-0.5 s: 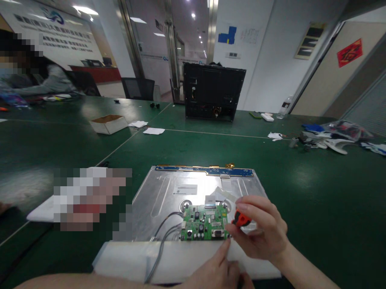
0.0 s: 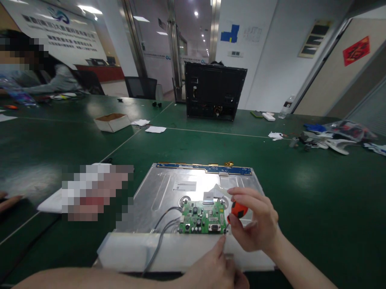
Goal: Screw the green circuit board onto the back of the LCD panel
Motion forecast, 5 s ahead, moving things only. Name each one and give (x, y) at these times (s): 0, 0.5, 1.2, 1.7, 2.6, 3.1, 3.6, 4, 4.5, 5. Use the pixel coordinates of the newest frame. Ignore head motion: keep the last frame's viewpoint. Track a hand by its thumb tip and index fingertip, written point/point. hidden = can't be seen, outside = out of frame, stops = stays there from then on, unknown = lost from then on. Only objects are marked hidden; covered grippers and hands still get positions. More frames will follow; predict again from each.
orange and black screwdriver: (237, 212) (230, 206) (242, 209) (246, 211) (237, 221) (246, 215) (253, 219) (239, 213) (243, 219) (244, 213)
right hand: (235, 215)/(235, 199) (228, 208)/(228, 195) (240, 212)/(239, 198) (238, 218)/(251, 201) (233, 223)/(234, 222) (248, 223)/(248, 208) (244, 216)/(242, 219) (233, 215)/(229, 191) (238, 224)/(235, 209) (241, 220)/(236, 209)

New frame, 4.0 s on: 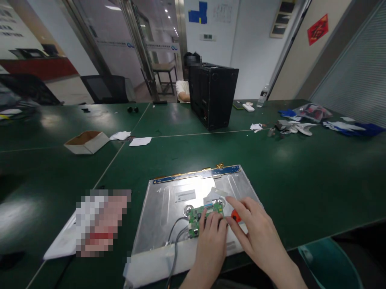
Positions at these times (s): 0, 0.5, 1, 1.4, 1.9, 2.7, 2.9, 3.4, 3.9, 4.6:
right hand: (231, 219)/(225, 201) (235, 225)/(232, 215) (237, 221)/(233, 215) (238, 217)/(232, 210) (239, 221)/(234, 217) (237, 222)/(234, 219) (237, 226)/(232, 219) (237, 223)/(231, 215) (240, 223)/(231, 217) (241, 221)/(231, 218)

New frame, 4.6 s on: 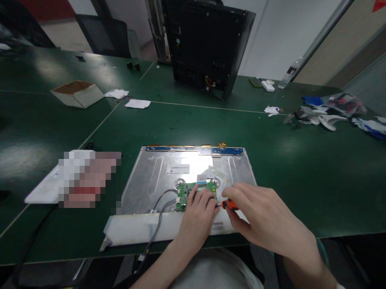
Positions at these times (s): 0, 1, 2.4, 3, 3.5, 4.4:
orange and black screwdriver: (230, 205) (232, 203) (242, 208) (244, 207) (269, 200) (298, 185)
silver LCD panel: (192, 189) (192, 189) (191, 188) (192, 188) (223, 184) (270, 183)
left hand: (215, 204)/(218, 202) (215, 205)/(219, 207) (154, 212)/(151, 194) (152, 210)/(154, 194) (187, 214)/(190, 194) (256, 219)/(247, 193)
right hand: (232, 208)/(222, 203) (228, 205)/(226, 201) (237, 203)/(235, 191) (238, 202)/(236, 191) (262, 194)/(263, 187) (288, 180)/(287, 179)

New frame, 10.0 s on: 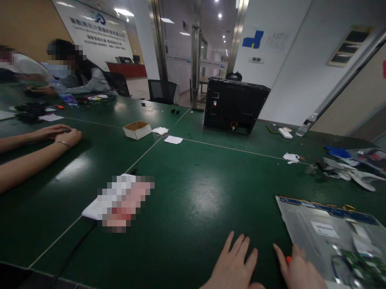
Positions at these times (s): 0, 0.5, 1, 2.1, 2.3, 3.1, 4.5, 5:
orange and black screwdriver: (289, 261) (291, 275) outside outside (293, 275) (267, 235) (225, 210) (262, 248)
silver LCD panel: (350, 253) (284, 248) (263, 241) (239, 235) (242, 235) stops
green circuit board: (365, 269) (365, 269) (365, 269) (365, 269) (365, 269) (365, 269) (365, 269) (232, 248)
left hand: outside/(258, 251) (238, 234)/(242, 223) (217, 242)/(220, 219) (195, 220)/(188, 204) (199, 227)/(200, 211) (200, 238)/(204, 243) (215, 210)/(219, 212) (205, 234)/(213, 234)

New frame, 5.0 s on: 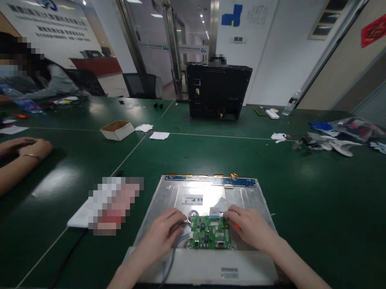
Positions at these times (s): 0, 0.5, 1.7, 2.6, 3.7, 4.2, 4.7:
orange and black screwdriver: (238, 227) hidden (248, 242) (257, 241) (259, 239) (248, 244) (247, 245)
left hand: (180, 226)/(188, 223) (188, 227)/(196, 222) (186, 232)/(195, 222) (183, 238)/(189, 217) (190, 231)/(195, 210) (191, 233)/(199, 213) (191, 232)/(200, 213)
right hand: (234, 221)/(224, 217) (236, 230)/(224, 225) (237, 240)/(228, 224) (246, 235)/(243, 216) (249, 229)/(245, 217) (237, 239)/(230, 221) (236, 238)/(230, 219)

